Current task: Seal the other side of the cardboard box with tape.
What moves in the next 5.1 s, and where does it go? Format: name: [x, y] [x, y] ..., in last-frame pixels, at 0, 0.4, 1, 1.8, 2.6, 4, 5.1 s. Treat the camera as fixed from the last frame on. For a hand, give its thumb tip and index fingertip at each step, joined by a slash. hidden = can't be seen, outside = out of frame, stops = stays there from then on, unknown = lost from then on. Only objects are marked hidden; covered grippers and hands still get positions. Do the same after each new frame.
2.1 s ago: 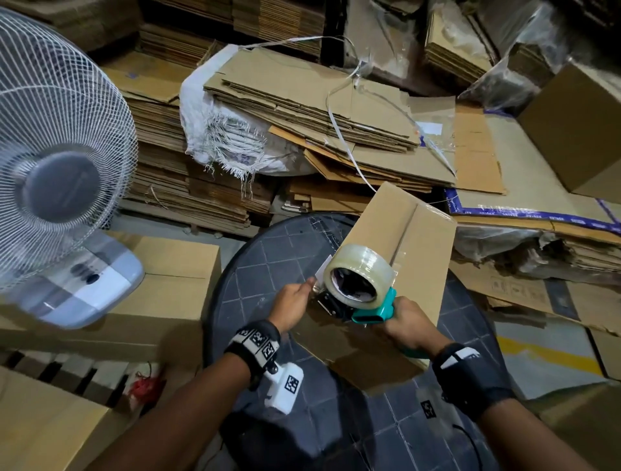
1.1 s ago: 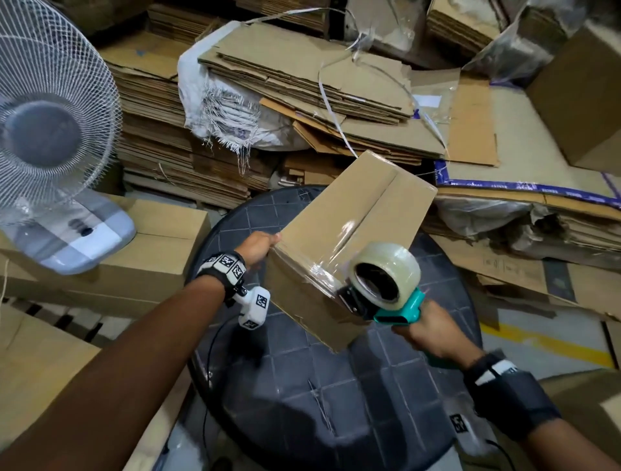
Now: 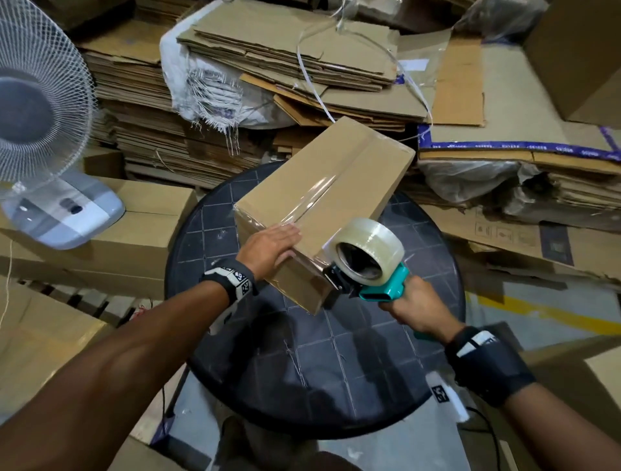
long cardboard box: [322, 206] [323, 207] [326, 207] [316, 191] [310, 190] [311, 189] [305, 192]
teal tape dispenser with clear tape roll: [371, 264] [378, 294] [394, 304] [369, 323] stops
left hand: [292, 253]/[299, 233] [292, 254]/[299, 234] [289, 255]/[298, 234] [300, 263]/[302, 237] [302, 254]/[319, 223] [283, 209]/[286, 188] [260, 228]/[246, 207]
right hand: [382, 306]/[387, 303] [394, 327]/[401, 325] [374, 331]/[376, 334] [377, 262]/[386, 266] [331, 232]/[352, 222] [307, 252]/[327, 245] [289, 243]/[311, 231]

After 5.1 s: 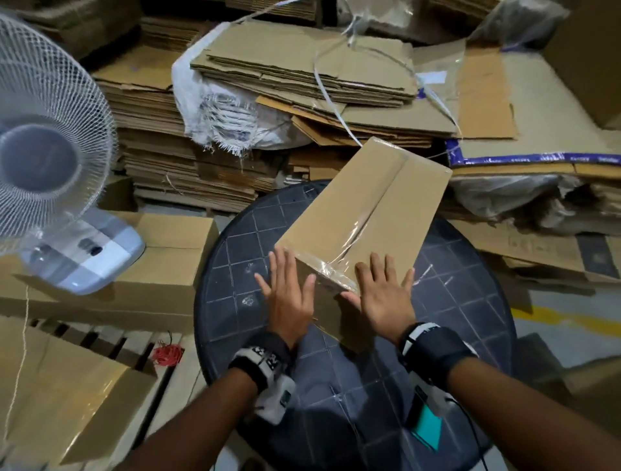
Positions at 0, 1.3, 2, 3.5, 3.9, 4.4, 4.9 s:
long cardboard box: [361, 233] [356, 227] [360, 228] [304, 229] [306, 225] [303, 221] [359, 228]
left hand: [310, 273]/[290, 248] [337, 288]/[336, 226] [337, 287]/[333, 228] [298, 259]/[296, 248] [271, 235]/[283, 210] [310, 254]/[307, 272] [323, 224]/[324, 207]
right hand: [343, 288]/[358, 268] [377, 268]/[382, 268] [364, 286]/[402, 297] [385, 267]/[389, 248] [318, 287]/[323, 268] [392, 252]/[425, 241] [419, 243]/[431, 259]

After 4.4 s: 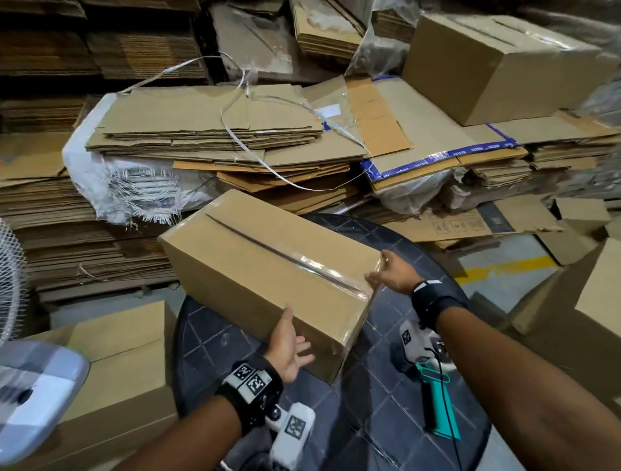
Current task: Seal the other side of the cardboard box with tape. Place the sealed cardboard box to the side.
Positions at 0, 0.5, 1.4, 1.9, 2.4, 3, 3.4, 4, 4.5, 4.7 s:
long cardboard box: [272, 277] [316, 266] [525, 7] [468, 42] [425, 62] [408, 89] [418, 84] stops
left hand: [292, 308]/[292, 324] [297, 276]/[292, 260] outside outside [457, 21]/[442, 11] [430, 56]/[419, 55] [499, 33]/[487, 14] outside outside/[610, 272] [604, 281]/[589, 283]
right hand: [362, 277]/[382, 257] [383, 264]/[396, 273] outside [616, 17]/outside [517, 40]/[529, 10] [483, 69]/[486, 43] [519, 51]/[538, 19] outside outside outside

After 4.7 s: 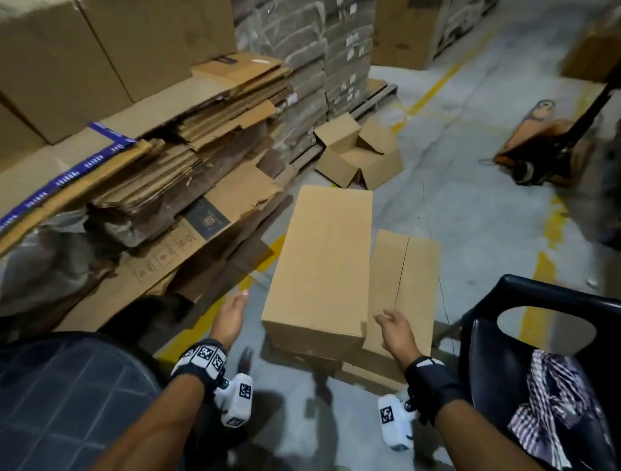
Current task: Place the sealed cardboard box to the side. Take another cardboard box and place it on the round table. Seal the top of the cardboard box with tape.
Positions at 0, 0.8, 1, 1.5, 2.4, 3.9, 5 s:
long cardboard box: [320, 270] [289, 237] [173, 256] outside outside outside outside
left hand: [245, 293]/[247, 293] [228, 270]/[215, 267] [74, 337]/[42, 300] unknown
right hand: [374, 315]/[379, 313] [342, 288]/[353, 278] [260, 336]/[273, 314] outside outside outside unknown

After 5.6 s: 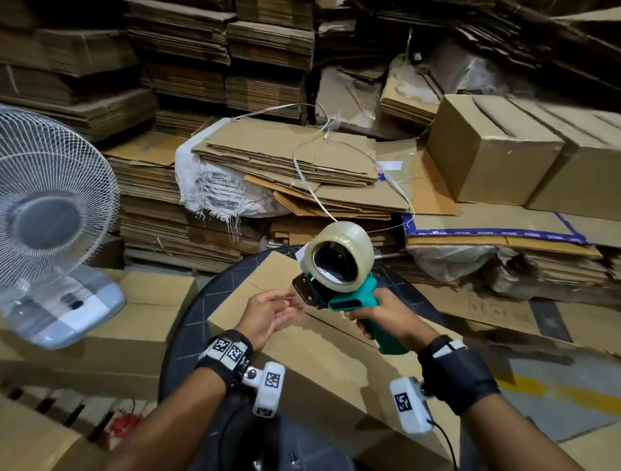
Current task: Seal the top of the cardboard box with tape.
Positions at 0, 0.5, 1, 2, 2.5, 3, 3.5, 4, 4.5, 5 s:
teal tape dispenser with clear tape roll: [342, 275] [305, 268] [282, 253] [259, 262] [261, 263] [277, 276] [290, 282] [291, 282] [331, 306] [350, 311]
long cardboard box: [335, 364] [335, 364] [335, 364] [335, 364] [343, 356] [339, 361] [342, 352] [339, 351] [347, 353] [346, 356]
left hand: [285, 305]/[293, 294] [293, 299]/[313, 296] [262, 298]/[269, 284] [240, 288]/[244, 286] [248, 300]/[248, 287] [248, 298]/[250, 282] [251, 298]/[258, 272] [263, 304]/[271, 279] [278, 314]/[279, 284] [284, 316]/[281, 286]
right hand: [347, 315]/[348, 312] [320, 306]/[319, 302] [290, 287]/[291, 284] [263, 287]/[268, 286] [262, 289]/[265, 284] [281, 299]/[289, 294] [294, 307]/[303, 304] [296, 309]/[305, 305] [341, 333]/[353, 329] [363, 342]/[367, 335]

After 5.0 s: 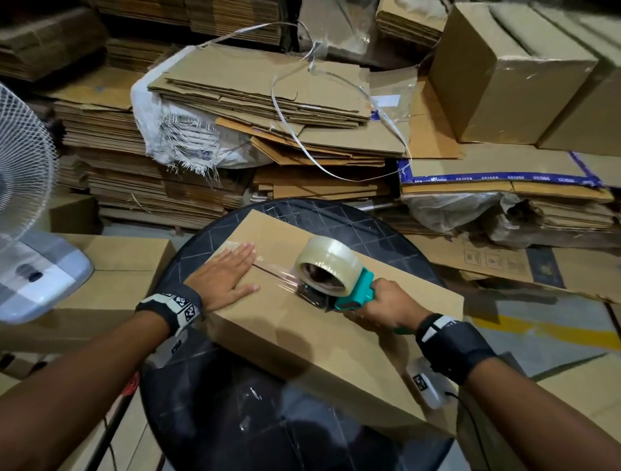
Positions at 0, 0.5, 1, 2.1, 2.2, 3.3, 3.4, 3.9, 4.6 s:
teal tape dispenser with clear tape roll: [334, 277] [390, 300] [347, 271] [398, 295] [402, 294] [439, 328] [426, 322] [452, 364] [413, 348]
long cardboard box: [332, 320] [323, 318] [302, 292] [296, 281] [294, 280] [291, 271] [291, 269] [296, 271] [297, 265]
left hand: [259, 285]/[257, 249] [282, 304]/[274, 264] [257, 264]/[256, 233] [329, 296]/[314, 257] [350, 315]/[334, 269] [385, 356]/[385, 304] [374, 349]/[375, 301] [369, 344]/[377, 297] [370, 346]/[377, 298]
right hand: [348, 311]/[354, 302] [405, 333]/[417, 327] [360, 300]/[373, 300] [415, 336]/[424, 339] [419, 338]/[426, 339] [448, 377]/[454, 380] [439, 373]/[447, 376] [460, 414]/[469, 416] [439, 392]/[441, 389]

